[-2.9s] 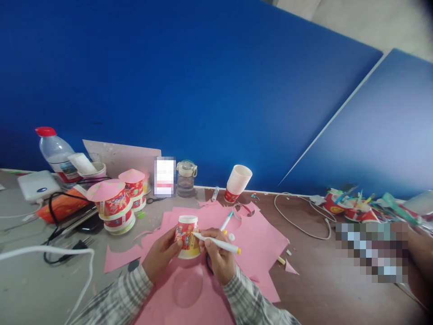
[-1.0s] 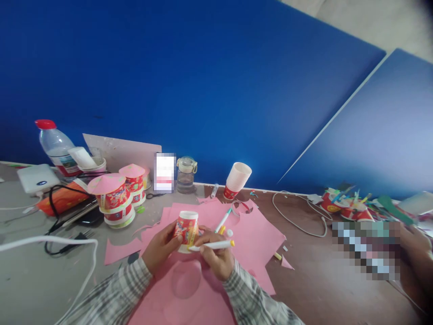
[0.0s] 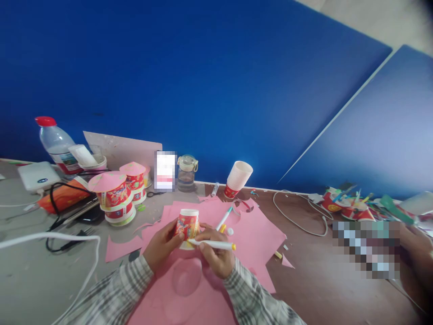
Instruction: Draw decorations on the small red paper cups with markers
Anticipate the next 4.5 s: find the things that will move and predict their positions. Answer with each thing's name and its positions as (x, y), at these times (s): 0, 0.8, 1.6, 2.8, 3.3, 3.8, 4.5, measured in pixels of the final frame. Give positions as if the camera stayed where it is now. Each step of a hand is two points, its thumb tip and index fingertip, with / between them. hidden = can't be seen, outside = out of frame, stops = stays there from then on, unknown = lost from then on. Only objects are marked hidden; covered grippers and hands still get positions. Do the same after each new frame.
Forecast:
white marker with yellow end: (214, 244) (212, 247) (214, 246) (218, 240) (219, 238) (217, 241) (220, 234)
right hand: (202, 243)/(193, 244) (201, 245)/(192, 247) (204, 244)/(196, 247) (206, 241)/(199, 243) (207, 239)/(200, 239) (205, 237)/(201, 239) (210, 231)/(205, 230)

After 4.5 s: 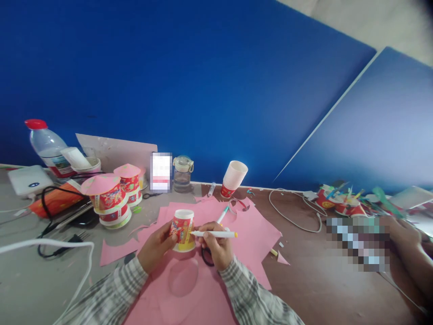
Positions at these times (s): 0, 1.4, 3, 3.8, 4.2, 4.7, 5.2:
white marker with yellow end: (216, 234) (211, 243) stops
right hand: (205, 232)/(200, 231) (199, 238)/(191, 235) (202, 236)/(196, 234) (201, 236)/(194, 232) (201, 236)/(194, 232) (201, 239)/(193, 237) (200, 237)/(192, 235)

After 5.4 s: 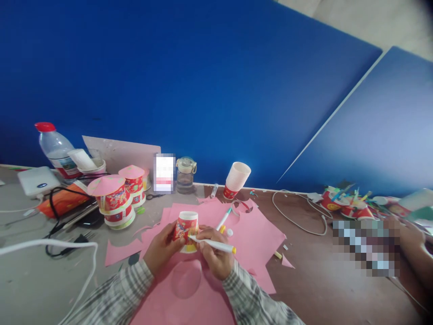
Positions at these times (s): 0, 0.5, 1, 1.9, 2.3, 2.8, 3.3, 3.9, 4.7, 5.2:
left hand: (185, 240)/(185, 220) (184, 239)/(185, 220) (185, 239)/(185, 220) (182, 237)/(184, 216) (183, 238)/(185, 217) (185, 240)/(185, 218) (184, 240)/(186, 219) (185, 240)/(187, 220) (178, 234)/(184, 216) (176, 233)/(183, 217)
right hand: (203, 240)/(195, 239) (203, 244)/(194, 244) (202, 246)/(193, 251) (206, 235)/(200, 230) (206, 234)/(200, 231) (204, 236)/(198, 232) (204, 237)/(198, 234) (205, 236)/(199, 233) (212, 231)/(209, 222) (201, 240)/(202, 225)

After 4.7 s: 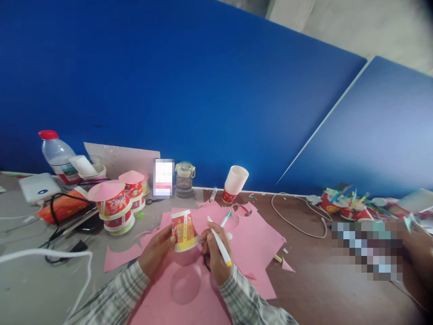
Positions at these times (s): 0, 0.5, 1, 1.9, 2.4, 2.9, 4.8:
white marker with yellow end: (220, 244) (211, 248) (210, 249) (202, 260) (201, 259) (213, 252) (222, 229)
left hand: (177, 238)/(183, 219) (175, 237)/(182, 221) (176, 235)/(186, 222) (185, 257)/(189, 231) (186, 256)/(188, 223) (183, 248)/(182, 220) (188, 252)/(175, 214)
right hand: (211, 234)/(208, 225) (200, 244)/(201, 228) (201, 242)/(199, 230) (196, 251)/(188, 244) (194, 250)/(188, 241) (203, 246)/(202, 235) (220, 234)/(218, 220)

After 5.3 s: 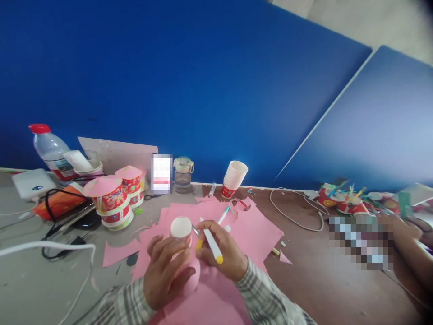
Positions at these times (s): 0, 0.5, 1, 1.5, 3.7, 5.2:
small red patterned paper cup: (181, 232) (181, 232) (181, 232) (181, 232) (179, 234) (181, 241)
white marker with yellow end: (212, 244) (214, 245) (211, 252) (207, 258) (205, 217) (205, 217)
yellow marker cap: (200, 244) (182, 244) (171, 234) (175, 240) (213, 206) (213, 206)
white marker with teal cap: (224, 215) (224, 215) (224, 215) (224, 215) (222, 204) (211, 221)
left hand: (190, 270)/(192, 252) (177, 248)/(185, 241) (161, 237)/(169, 229) (166, 243)/(177, 234) (183, 243)/(181, 222) (175, 248)/(169, 222)
right hand: (198, 253)/(197, 229) (199, 253)/(196, 228) (200, 251)/(197, 243) (194, 256)/(190, 247) (237, 208)/(230, 204) (227, 217)/(222, 219)

